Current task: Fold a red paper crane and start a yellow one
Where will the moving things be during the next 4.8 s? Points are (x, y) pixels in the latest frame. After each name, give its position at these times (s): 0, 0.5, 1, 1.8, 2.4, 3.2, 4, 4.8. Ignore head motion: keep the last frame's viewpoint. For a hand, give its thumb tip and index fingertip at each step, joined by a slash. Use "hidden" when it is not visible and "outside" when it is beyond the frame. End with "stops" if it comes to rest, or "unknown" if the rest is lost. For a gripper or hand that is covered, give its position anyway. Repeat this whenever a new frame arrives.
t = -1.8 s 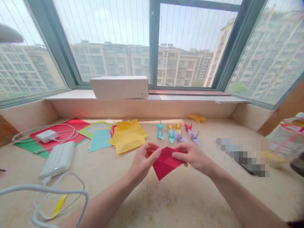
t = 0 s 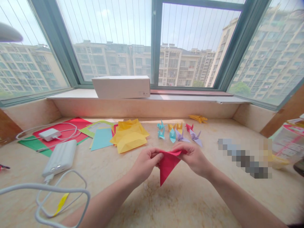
red origami paper: (168, 164) (166, 165) (167, 161) (175, 168) (172, 157) (171, 149) (173, 155) (165, 157)
left hand: (167, 155)/(168, 156) (165, 149)/(168, 155) (164, 150)/(165, 151) (172, 158)/(175, 169) (167, 151)/(167, 155) (168, 156)/(160, 141) (167, 151)/(165, 143) (174, 162)/(175, 158)
right hand: (174, 154)/(171, 154) (174, 155)/(169, 157) (175, 148)/(170, 141) (179, 142)/(173, 149) (174, 148)/(171, 152) (175, 151)/(171, 149) (176, 153)/(171, 156) (170, 154)/(172, 139)

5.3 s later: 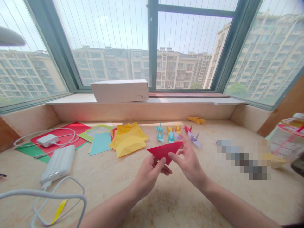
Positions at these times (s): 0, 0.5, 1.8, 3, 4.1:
red origami paper: (165, 151) (158, 146) (166, 150) (161, 155) (158, 147)
left hand: (169, 157)/(168, 156) (166, 161)/(170, 152) (161, 150)/(161, 152) (159, 151)/(161, 148) (164, 153)/(165, 149)
right hand: (170, 152)/(178, 136) (166, 159)/(164, 145) (172, 150)/(171, 142) (171, 165)/(164, 157) (175, 154)/(174, 158)

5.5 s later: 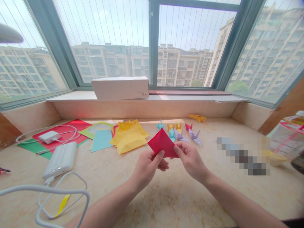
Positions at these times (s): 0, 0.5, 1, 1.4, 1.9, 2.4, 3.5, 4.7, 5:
red origami paper: (162, 144) (160, 147) (171, 153) (164, 147) (166, 143) (165, 143) (163, 141) (164, 142) (171, 157)
left hand: (166, 151)/(168, 159) (169, 154)/(169, 157) (164, 152)/(166, 147) (159, 146)/(159, 142) (168, 157)/(168, 148) (163, 154)/(164, 151) (161, 149)/(160, 146) (160, 146)/(157, 141) (166, 152)/(167, 150)
right hand: (174, 146)/(171, 149) (171, 150)/(169, 156) (172, 148)/(170, 141) (168, 162)/(162, 157) (175, 145)/(172, 147) (172, 148)/(170, 142) (174, 144)/(175, 157) (183, 139)/(177, 139) (176, 152)/(171, 141)

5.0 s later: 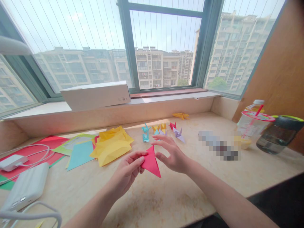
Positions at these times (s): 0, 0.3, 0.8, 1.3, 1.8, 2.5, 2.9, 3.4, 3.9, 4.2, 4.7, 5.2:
red origami paper: (151, 161) (150, 168) (148, 149) (149, 158) (148, 163) (146, 163) (149, 161) (147, 170) (146, 166) (147, 163) (151, 160) (152, 163)
left hand: (146, 158)/(148, 155) (145, 162)/(148, 159) (142, 154)/(143, 148) (144, 157)/(140, 153) (147, 162)/(145, 161) (146, 160)/(143, 159) (149, 161)/(147, 158) (148, 160)/(147, 160) (145, 159)/(146, 154) (147, 165)/(149, 152) (149, 167)/(153, 150) (143, 169)/(150, 154)
right hand: (156, 155)/(151, 145) (154, 165)/(151, 157) (152, 154)/(152, 156) (152, 153)/(144, 153) (149, 164)/(144, 158) (148, 161)/(144, 155) (150, 158)/(148, 153) (147, 168)/(145, 156) (149, 161)/(147, 153) (150, 161)/(144, 155) (155, 160)/(150, 150) (158, 157)/(153, 155)

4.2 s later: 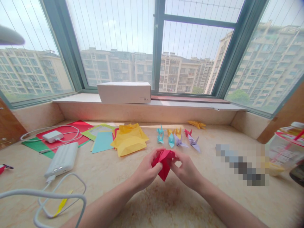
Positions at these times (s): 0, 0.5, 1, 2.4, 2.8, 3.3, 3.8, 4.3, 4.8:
red origami paper: (164, 162) (168, 160) (171, 163) (167, 162) (165, 156) (171, 161) (164, 152) (167, 149) (164, 147)
left hand: (165, 164)/(168, 151) (167, 166)/(172, 151) (165, 166)/(170, 153) (164, 157)/(163, 158) (163, 152)/(161, 156) (171, 165)/(171, 169) (167, 157)/(170, 159) (162, 151)/(160, 143) (160, 150)/(158, 139)
right hand: (167, 161)/(162, 154) (171, 161)/(168, 150) (175, 159)/(171, 156) (172, 152)/(170, 155) (170, 155)/(165, 157) (173, 152)/(171, 151) (171, 153)/(171, 144) (174, 150)/(175, 146) (168, 160)/(166, 146)

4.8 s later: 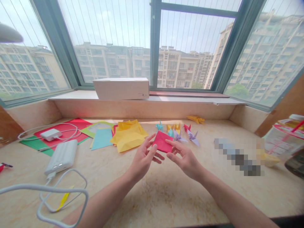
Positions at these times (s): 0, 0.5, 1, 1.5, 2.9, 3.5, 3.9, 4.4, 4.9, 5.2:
red origami paper: (163, 142) (161, 144) (163, 153) (159, 150) (165, 149) (167, 148) (168, 146) stops
left hand: (159, 145)/(157, 134) (158, 146)/(157, 136) (162, 152)/(160, 146) (156, 142)/(150, 136) (163, 154)/(168, 151) (165, 156)/(168, 151) (168, 157)/(170, 149) (168, 156)/(164, 138) (168, 154)/(171, 151) (170, 158)/(172, 153)
right hand: (167, 155)/(165, 141) (168, 156)/(161, 146) (174, 145)/(172, 141) (170, 154)/(165, 153) (169, 156)/(166, 159) (169, 156)/(168, 158) (169, 152)/(171, 153) (169, 151)/(172, 152) stops

